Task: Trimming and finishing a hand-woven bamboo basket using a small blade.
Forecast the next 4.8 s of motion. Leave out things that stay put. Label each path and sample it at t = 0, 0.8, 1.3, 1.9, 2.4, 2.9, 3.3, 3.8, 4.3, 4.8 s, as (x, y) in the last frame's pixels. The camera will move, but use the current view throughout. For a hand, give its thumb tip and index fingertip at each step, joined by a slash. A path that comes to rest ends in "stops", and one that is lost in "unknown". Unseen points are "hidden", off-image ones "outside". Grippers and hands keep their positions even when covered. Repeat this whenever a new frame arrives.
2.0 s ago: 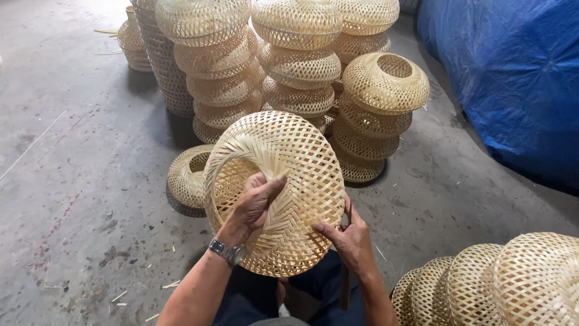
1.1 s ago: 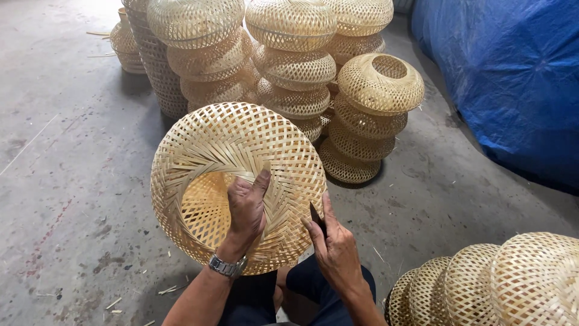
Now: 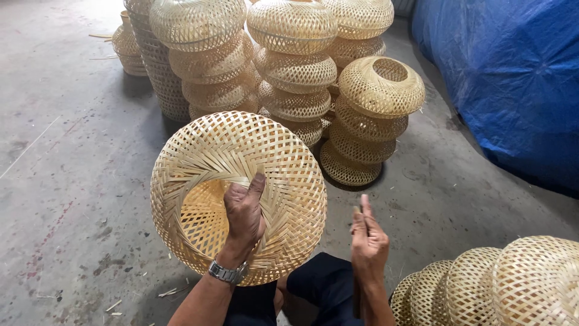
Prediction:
round woven bamboo basket: (239, 198) (240, 199) (241, 194) (236, 194) (236, 196) (241, 200) (250, 201) (243, 197) (244, 205) (246, 210)
small knife with long wooden handle: (357, 281) (353, 263) (317, 213) (305, 209) (306, 207) (312, 213) (377, 284) (330, 218) hidden hidden
left hand: (257, 177)/(250, 197) (273, 178)/(263, 201) (282, 187)/(275, 207) (289, 198)/(295, 188) (287, 196)/(281, 217) (282, 193)/(277, 213) (277, 192)/(272, 217) (286, 192)/(280, 212) (274, 206)/(268, 230) (242, 208)/(247, 209)
right hand: (358, 216)/(356, 206) (303, 229)/(302, 197) (313, 218)/(319, 187) (301, 216)/(307, 182) (300, 216)/(308, 182) (307, 212)/(306, 190) (375, 212)/(382, 194) (325, 227)/(336, 190) (309, 232)/(338, 193) (294, 253)/(333, 196)

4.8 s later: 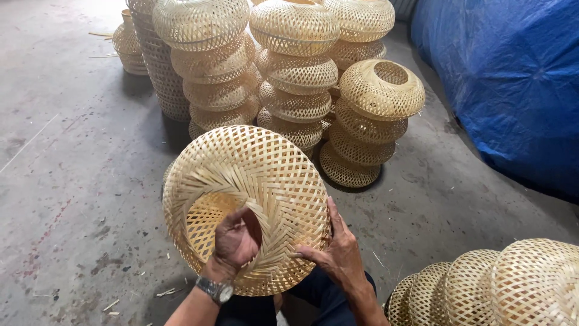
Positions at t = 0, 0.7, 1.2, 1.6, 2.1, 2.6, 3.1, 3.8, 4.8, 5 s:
round woven bamboo basket: (246, 210) (238, 214) (234, 217) (237, 214) (238, 215) (245, 210) (236, 212) (235, 218) (229, 220) (229, 222)
left hand: (242, 207)/(247, 209) (228, 218)/(236, 221) (241, 228)/(248, 229) (241, 236)/(252, 230) (251, 261)/(257, 234) (271, 234)/(272, 224) (230, 235)/(230, 235) (228, 241)/(223, 247) (227, 246)/(227, 243) (226, 248)/(226, 246)
right hand: (294, 253)/(333, 196) (291, 261)/(326, 203) (286, 269)/(323, 209) (288, 268)/(326, 208) (289, 267)/(326, 208) (295, 263)/(331, 206) (289, 263)/(322, 202) (287, 263)/(320, 203) (284, 267)/(317, 206) (285, 270)/(317, 207)

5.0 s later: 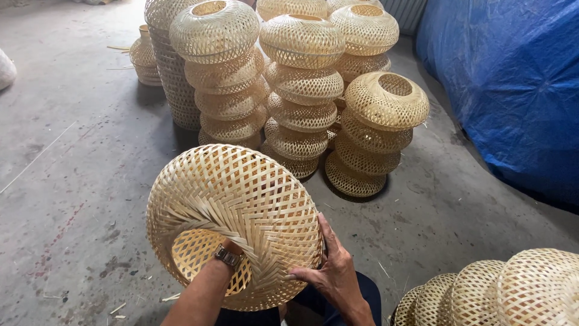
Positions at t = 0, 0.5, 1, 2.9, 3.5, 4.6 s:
round woven bamboo basket: (234, 227) (234, 228) (236, 232) (252, 234) (257, 233) (291, 218)
left hand: (230, 253)/(230, 250) (195, 260)/(198, 257) (200, 226)/(204, 224) unknown
right hand: (288, 276)/(321, 214) (287, 276)/(321, 217) (288, 283)/(322, 221) (303, 292)/(323, 242) (304, 288)/(326, 243) (334, 241)/(345, 199)

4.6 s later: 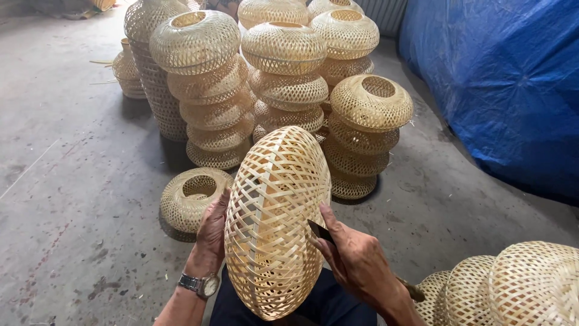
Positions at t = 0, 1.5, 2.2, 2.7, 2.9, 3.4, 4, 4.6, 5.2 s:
round woven bamboo basket: (277, 223) (281, 255) (281, 229) (264, 199) (252, 202) (237, 212) (231, 214) (241, 220) (256, 223)
small knife with long wooden handle: (324, 235) (402, 235) (413, 267) (345, 311) (348, 295) (307, 243) (300, 233) (369, 225) (322, 239)
left hand: (223, 189)/(245, 186) (254, 198)/(270, 204) (237, 184)/(258, 185) (238, 183)/(238, 179) (242, 189)/(237, 180) (262, 214)/(257, 209) (265, 222)/(265, 222) (251, 208)/(250, 208) (283, 205)/(279, 207)
right hand: (317, 242)/(324, 200) (330, 255)/(302, 241) (434, 206)/(436, 190) (346, 288)/(334, 291) (348, 275)/(335, 275) (304, 247)/(314, 216) (293, 239)/(301, 208) (361, 227)/(366, 209) (319, 250)/(315, 210)

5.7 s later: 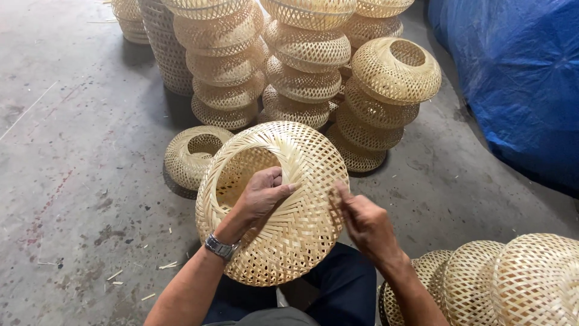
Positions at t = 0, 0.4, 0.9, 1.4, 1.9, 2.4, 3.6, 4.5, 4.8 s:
round woven bamboo basket: (272, 203) (265, 200) (264, 200) (264, 200) (258, 199) (257, 198) stops
small knife with long wooden handle: (334, 214) (334, 214) (319, 212) (355, 211) (330, 216) (329, 212) (365, 222) (298, 207) (301, 206)
left hand: (296, 187)/(300, 180) (297, 185)/(303, 174) (298, 187)/(304, 177) (294, 188)/(300, 177) (303, 200)/(303, 180) (302, 200)/(301, 179) (281, 185)/(282, 169) (284, 184)/(286, 168) (285, 187)/(286, 170)
right hand: (337, 209)/(332, 186) (337, 221)/(340, 190) (317, 221)/(325, 184) (349, 204)/(350, 184) (323, 221)/(338, 190) (324, 217)/(335, 188) (363, 223)/(373, 208) (298, 219)/(300, 185) (312, 214)/(310, 189)

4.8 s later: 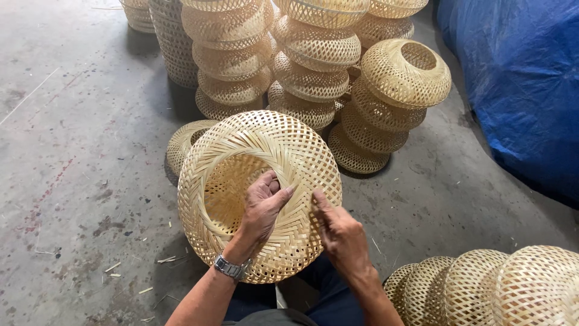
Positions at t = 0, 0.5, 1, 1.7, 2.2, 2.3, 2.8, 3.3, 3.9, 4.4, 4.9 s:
round woven bamboo basket: (260, 197) (261, 197) (261, 197) (274, 176) (277, 179) (277, 179) (277, 179) (275, 179) (274, 176) stops
small knife with long wooden handle: (308, 208) (313, 208) (366, 268) (349, 229) (341, 204) (329, 212) (354, 203) (406, 286) (347, 217) (313, 211) (336, 208)
left hand: (292, 187)/(293, 170) (291, 188)/(296, 173) (288, 187)/(292, 175) (291, 181)/(289, 164) (298, 198)/(291, 166) (297, 197)/(290, 165) (292, 197)/(288, 167) (291, 194)/(288, 167) (282, 182)/(285, 160) (288, 185)/(287, 163) (287, 185)/(283, 162)
right hand: (317, 216)/(317, 190) (311, 219)/(317, 181) (301, 238)/(288, 214) (347, 235)/(357, 208) (333, 211)/(358, 180) (322, 221)/(345, 186) (348, 209)/(363, 177) (329, 226)/(328, 195) (339, 224)/(352, 196) (310, 220)/(321, 185) (316, 211)/(317, 183)

